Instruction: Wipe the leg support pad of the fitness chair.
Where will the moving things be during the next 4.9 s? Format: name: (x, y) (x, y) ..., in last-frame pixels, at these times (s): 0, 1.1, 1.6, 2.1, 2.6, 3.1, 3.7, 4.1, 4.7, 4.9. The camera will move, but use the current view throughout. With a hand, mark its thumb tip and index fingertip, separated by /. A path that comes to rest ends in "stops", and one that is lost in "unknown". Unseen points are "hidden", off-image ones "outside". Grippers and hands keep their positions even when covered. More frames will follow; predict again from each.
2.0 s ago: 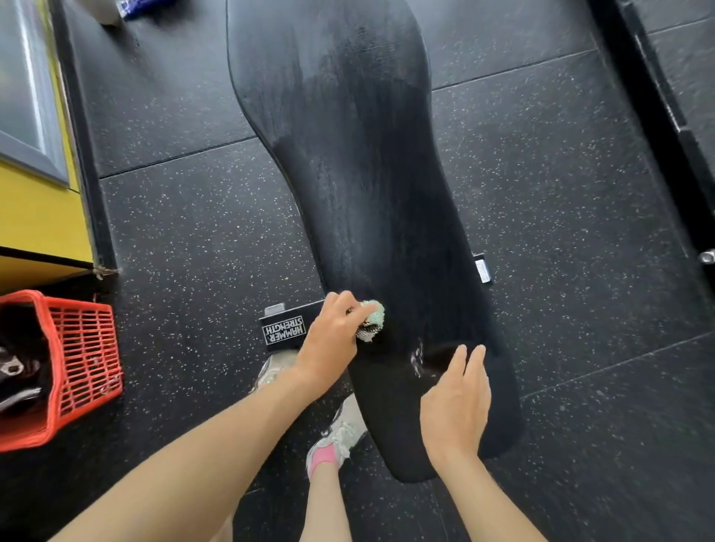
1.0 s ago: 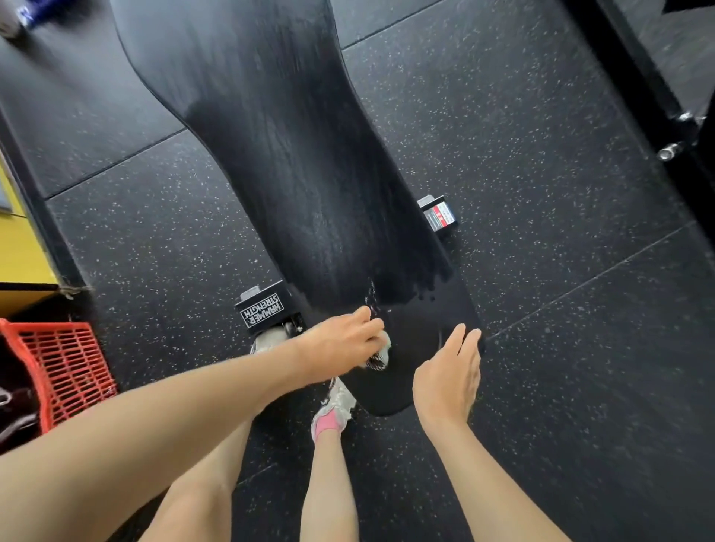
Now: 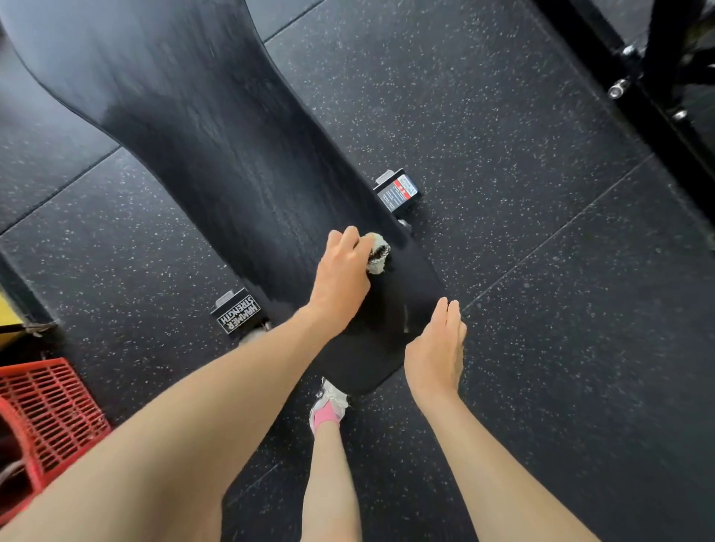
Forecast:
light green towel: (377, 254) (399, 222) (439, 275) (442, 316) (404, 335) (397, 375) (418, 279) (415, 360) (306, 274) (348, 325)
left hand: (349, 274)/(371, 254) (374, 228)/(392, 213) (424, 270)/(444, 260) (412, 306)/(441, 311) (368, 333)/(399, 327) (371, 363)/(395, 361) (395, 287)/(413, 263) (382, 377)/(411, 355) (282, 291)/(299, 276) (327, 323)/(344, 315)
right hand: (434, 335)/(448, 296) (463, 334)/(465, 298) (464, 340)/(461, 320) (496, 336)/(467, 332) (466, 339)/(442, 338) (433, 351)/(424, 345) (434, 359)/(427, 342) (429, 364)/(427, 344) (385, 364)/(409, 361) (369, 355)/(403, 363)

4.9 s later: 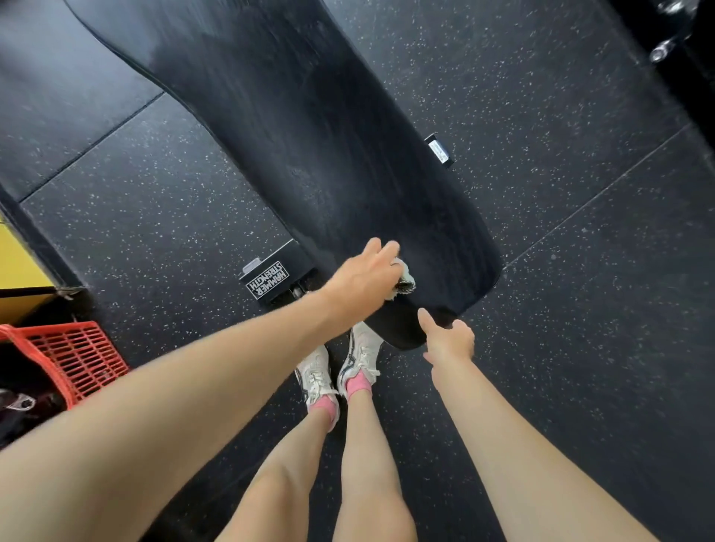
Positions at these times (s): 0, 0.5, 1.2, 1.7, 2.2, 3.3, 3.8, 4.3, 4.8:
light green towel: (402, 278) (410, 257) (362, 287) (339, 275) (395, 323) (410, 324) (437, 346) (367, 304) (328, 243)
left hand: (382, 275)/(397, 269) (386, 252)/(410, 241) (327, 303)/(352, 283) (305, 287)/(337, 264) (366, 332)/(392, 312) (381, 348)/(405, 322) (412, 354)/(435, 338) (350, 324)/(364, 296) (320, 265)/(322, 245)
right hand: (419, 309)/(449, 320) (413, 315)/(436, 327) (410, 313)/(444, 330) (406, 314)/(439, 333) (416, 321)/(441, 340) (476, 327)/(462, 319) (480, 316)/(469, 315) (436, 319)/(449, 327) (409, 292)/(441, 235)

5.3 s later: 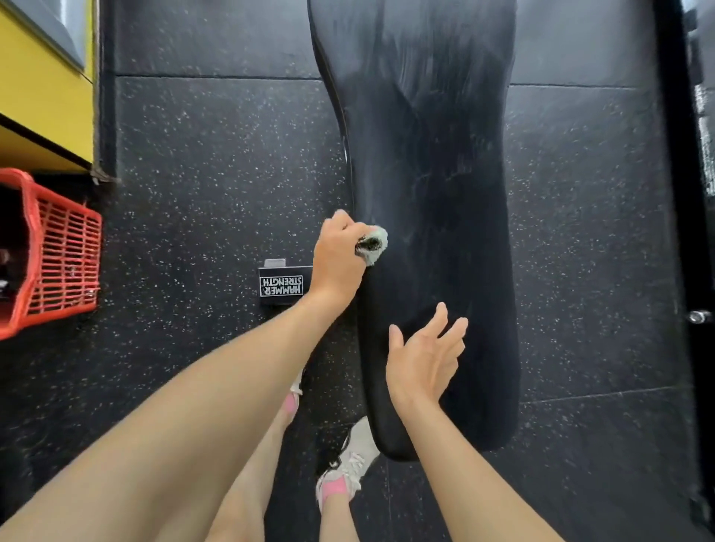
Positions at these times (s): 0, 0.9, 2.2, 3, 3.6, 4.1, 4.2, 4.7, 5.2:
light green towel: (372, 244) (443, 170) (514, 178) (508, 172) (484, 237) (402, 219) (454, 273) (495, 334) (505, 434)
left hand: (352, 253)/(368, 243) (408, 182)/(430, 176) (486, 170)/(505, 180) (478, 171)/(504, 164) (450, 248)/(483, 229) (381, 243)/(396, 214) (428, 283)/(454, 267) (467, 349)/(491, 332) (482, 421)/(508, 417)
right hand: (398, 324)/(448, 302) (490, 262)/(516, 246) (504, 262)/(510, 261) (503, 261)/(507, 259) (522, 334)/(512, 331) (523, 310)/(514, 328) (525, 312)/(517, 334) (538, 337)/(518, 350) (546, 351)/(523, 357)

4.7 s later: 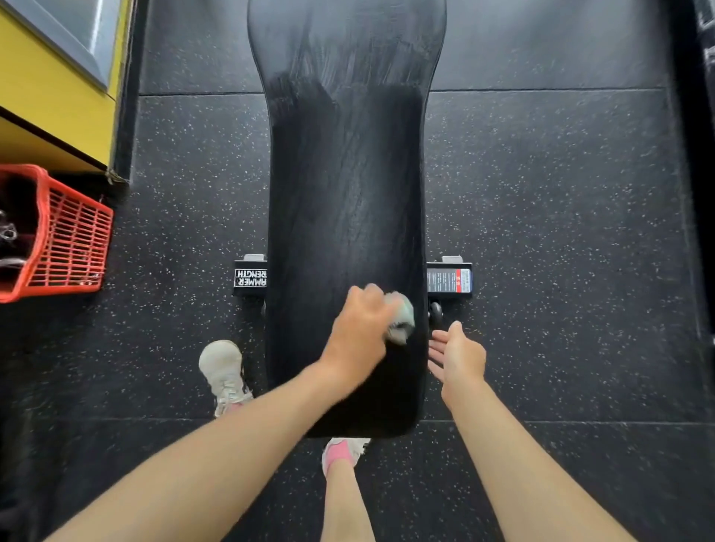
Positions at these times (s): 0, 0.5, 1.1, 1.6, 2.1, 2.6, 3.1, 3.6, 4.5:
light green towel: (399, 316) (398, 419) (381, 288) (336, 204) (332, 108) (385, 39) (434, 42) (410, 37) outside
left hand: (369, 330)/(395, 314) (376, 403)/(405, 402) (347, 285)/(382, 276) (303, 189)/(339, 191) (299, 96)/(329, 96) (354, 35)/(379, 30) (401, 39)/(419, 36) (379, 29)/(406, 23) outside
right hand: (452, 325)/(429, 336) (459, 340)/(437, 346) (440, 305)/(428, 312) (419, 208)/(412, 210) (416, 131)/(419, 122) (431, 135)/(427, 133) (436, 147)/(421, 135) (434, 117)/(423, 113) (365, 66)/(418, 25)

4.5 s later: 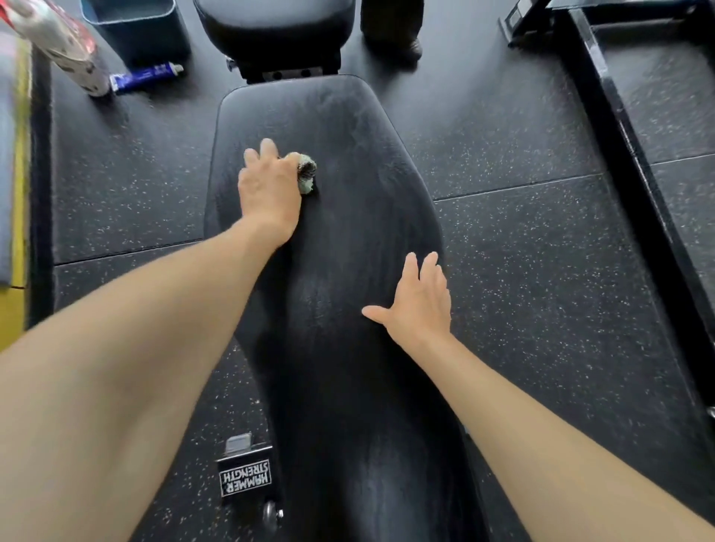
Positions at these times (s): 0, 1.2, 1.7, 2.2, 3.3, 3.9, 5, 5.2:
light green towel: (305, 174) (277, 245) (253, 285) (249, 312) outside outside outside outside
left hand: (276, 177)/(293, 163) (236, 256)/(272, 234) (223, 298)/(256, 276) (221, 336)/(250, 297) outside outside outside outside
right hand: (367, 304)/(417, 248) (354, 324)/(415, 251) (356, 325)/(416, 252) (355, 325)/(416, 254) (482, 506)/(494, 467) outside outside outside

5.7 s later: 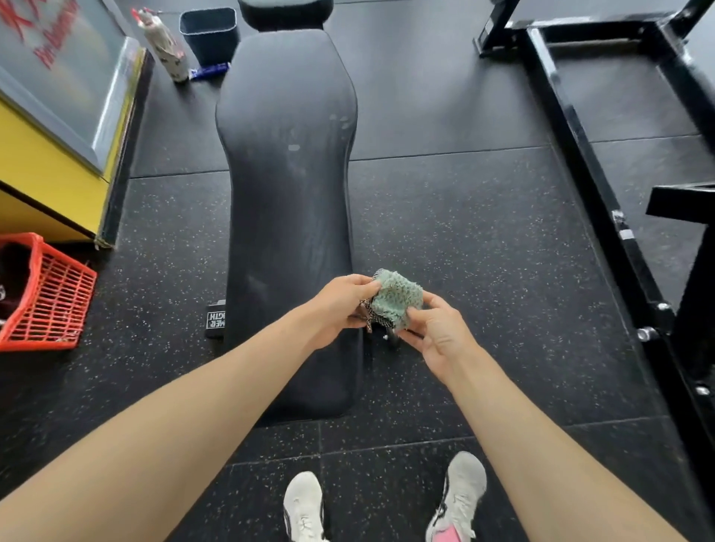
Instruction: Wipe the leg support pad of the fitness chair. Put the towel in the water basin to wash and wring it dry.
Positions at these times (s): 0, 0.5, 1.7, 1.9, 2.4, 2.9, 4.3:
light green towel: (392, 300) (551, 266) outside outside outside outside outside
left hand: (379, 282)/(386, 288) (548, 255)/(553, 243) outside outside outside outside outside
right hand: (406, 314)/(403, 290) (561, 270)/(544, 259) outside outside outside outside outside

